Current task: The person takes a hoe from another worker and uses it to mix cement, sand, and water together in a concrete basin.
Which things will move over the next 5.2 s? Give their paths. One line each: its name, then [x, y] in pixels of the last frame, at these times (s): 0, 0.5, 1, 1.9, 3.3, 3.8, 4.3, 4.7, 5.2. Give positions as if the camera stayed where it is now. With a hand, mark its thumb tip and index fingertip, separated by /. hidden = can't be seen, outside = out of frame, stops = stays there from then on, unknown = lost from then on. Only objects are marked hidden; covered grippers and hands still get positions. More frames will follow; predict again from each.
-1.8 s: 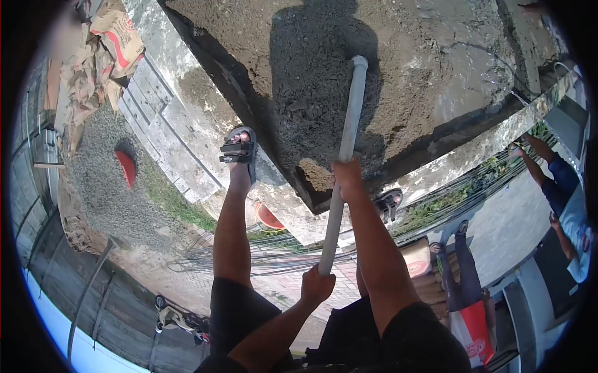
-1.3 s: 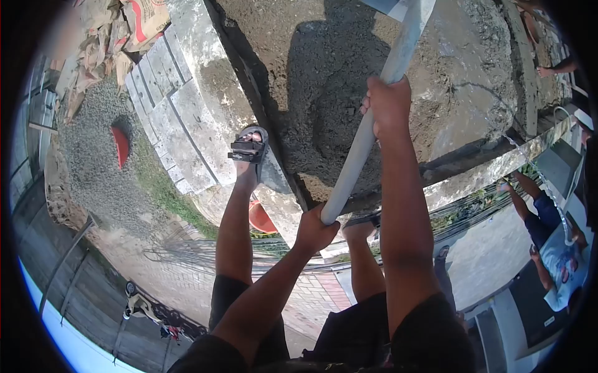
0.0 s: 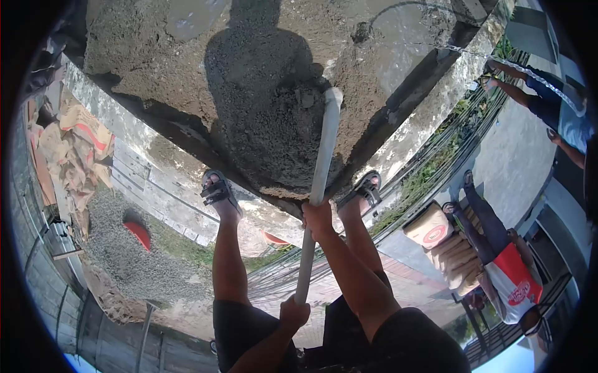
hoe with pale wooden handle: [323, 168] [363, 137] [364, 95] outside [199, 144] [393, 145] [317, 127] [151, 113] [200, 7]
left hand: [306, 304]/[301, 299] [308, 243]/[300, 236] [309, 263]/[303, 256] [304, 162]/[300, 154] [191, 284]/[189, 281] [186, 279]/[180, 266] [179, 183]/[185, 168] [71, 163]/[74, 158] [113, 117]/[117, 110]
right hand: [305, 205]/[312, 200] [345, 142]/[345, 146] [329, 139]/[339, 131] [271, 18]/[285, 12] [172, 184]/[183, 178] [265, 171]/[285, 169] [302, 118]/[300, 122] [146, 110]/[148, 111] [177, 10]/[187, 14]

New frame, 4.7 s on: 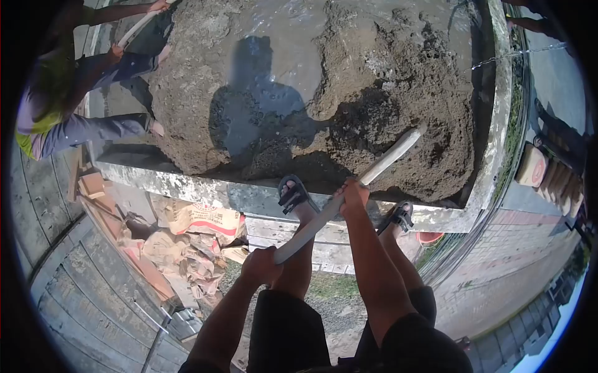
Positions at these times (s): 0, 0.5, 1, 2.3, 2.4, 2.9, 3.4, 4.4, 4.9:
hoe with pale wooden handle: [364, 179] [393, 77] [355, 152] [411, 131] [404, 134] [389, 189] [444, 130] [434, 200] [484, 219]
left hand: [278, 262]/[274, 257] [323, 198]/[319, 191] [349, 280]/[345, 278] [377, 257]/[373, 252] [372, 254]/[368, 250] [369, 299]/[364, 295] [406, 235]/[403, 228] [372, 263]/[366, 257] [379, 295]/[374, 281]
right hand: [347, 179]/[349, 179] [370, 82]/[380, 84] [343, 181]/[353, 175] [391, 170]/[399, 164] [390, 160]/[398, 154] [379, 218]/[385, 213] [429, 149]/[434, 147] [415, 200]/[417, 202] [461, 237]/[463, 235]

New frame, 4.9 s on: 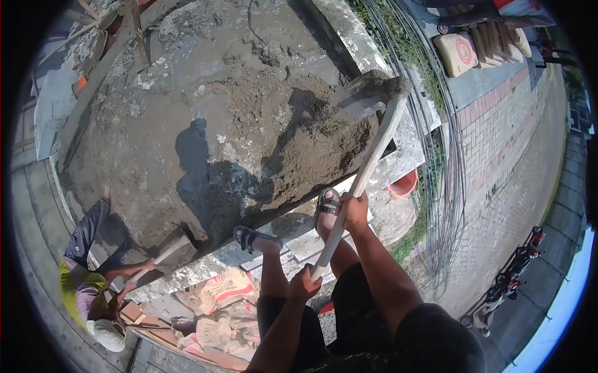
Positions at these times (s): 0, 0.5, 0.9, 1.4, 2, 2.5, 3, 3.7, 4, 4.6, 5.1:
hoe with pale wooden handle: [371, 159] [447, 261] [450, 252] [452, 242] [455, 230] [468, 216] hidden hidden hidden hidden [408, 302]
left hand: [320, 277]/[311, 268] [194, 333]/[198, 334] [155, 325]/[162, 328] [215, 273]/[211, 271] [259, 306]/[252, 301] [276, 345]/[281, 342] [277, 340]/[280, 337] [278, 340]/[279, 337] [272, 341]/[273, 337] [244, 349]/[248, 343] [204, 341]/[209, 341]
right hand: [342, 195]/[348, 191] [445, 245]/[444, 250] [415, 332]/[412, 334] [430, 311]/[428, 315] [467, 245]/[461, 250] [473, 224]/[473, 225] unknown

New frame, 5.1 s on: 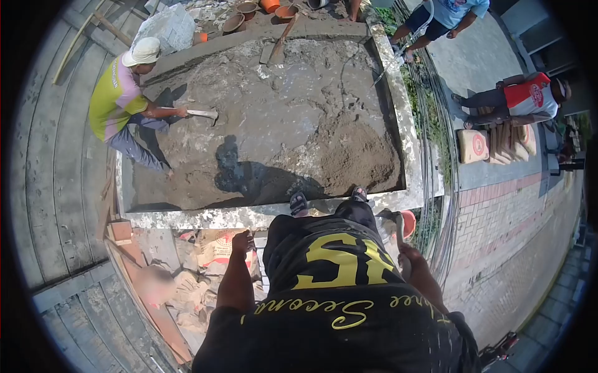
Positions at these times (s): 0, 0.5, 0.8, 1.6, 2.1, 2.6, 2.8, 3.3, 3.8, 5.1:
hoe with pale wooden handle: [401, 239] hidden hidden [417, 220] [426, 206] [435, 201] [436, 197] [430, 195] [436, 194] [425, 199]
left hand: [248, 230]/[250, 233] [255, 203]/[253, 204] [262, 202]/[259, 202] [333, 192]/[328, 194] [408, 184]/[397, 172] [320, 210]/[318, 212] [326, 231]/[325, 233] [331, 226]/[328, 223] [332, 218]/[332, 214] [313, 226]/[312, 225]
right hand: [400, 249]/[398, 244] [368, 275]/[365, 274] [364, 281]/[361, 282] [412, 236]/[413, 238] [427, 225]/[428, 218] [438, 216]/[438, 213] [438, 209]/[439, 209] [431, 204]/[432, 208] [439, 199]/[437, 205] [424, 212]/[421, 214]

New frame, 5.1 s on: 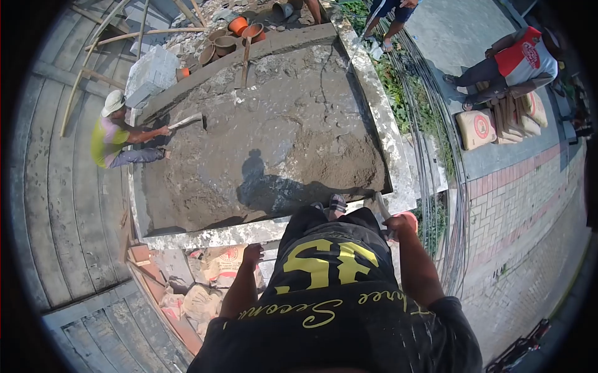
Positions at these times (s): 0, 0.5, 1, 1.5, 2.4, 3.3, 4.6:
hoe with pale wooden handle: [384, 210] [377, 243] hidden hidden [466, 145] [413, 40] [374, 33]
left hand: [260, 245]/[262, 244] [255, 227]/[257, 225] [266, 231]/[266, 234] [340, 181]/[340, 183] [366, 152]/[368, 153] [379, 138]/[380, 140] [437, 127]/[436, 128]
right hand: [382, 225]/[381, 227] [378, 257]/[382, 262] [384, 281]/[383, 285] [440, 270]/[438, 269] [490, 159]/[492, 164] [424, 44]/[429, 47] [395, 30]/[393, 28]

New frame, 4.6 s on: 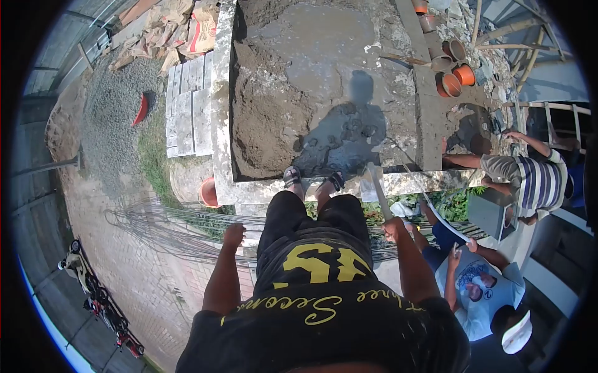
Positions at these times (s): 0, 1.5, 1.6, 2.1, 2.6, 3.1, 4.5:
hoe with pale wooden handle: [382, 199] [317, 139] [321, 141] [281, 117] [318, 134] [328, 145] [309, 124]
left hand: [244, 229]/[245, 229] [328, 138]/[327, 141] [335, 142]/[334, 145] [292, 112]/[285, 114] [329, 134]/[325, 137] [345, 148]/[344, 153] [320, 125]/[318, 129]
right hand: [382, 227]/[384, 226] [362, 179]/[364, 174] [366, 184]/[368, 179] [315, 153]/[316, 149] [355, 170]/[357, 167] [377, 196]/[379, 194] [356, 176]/[357, 174]

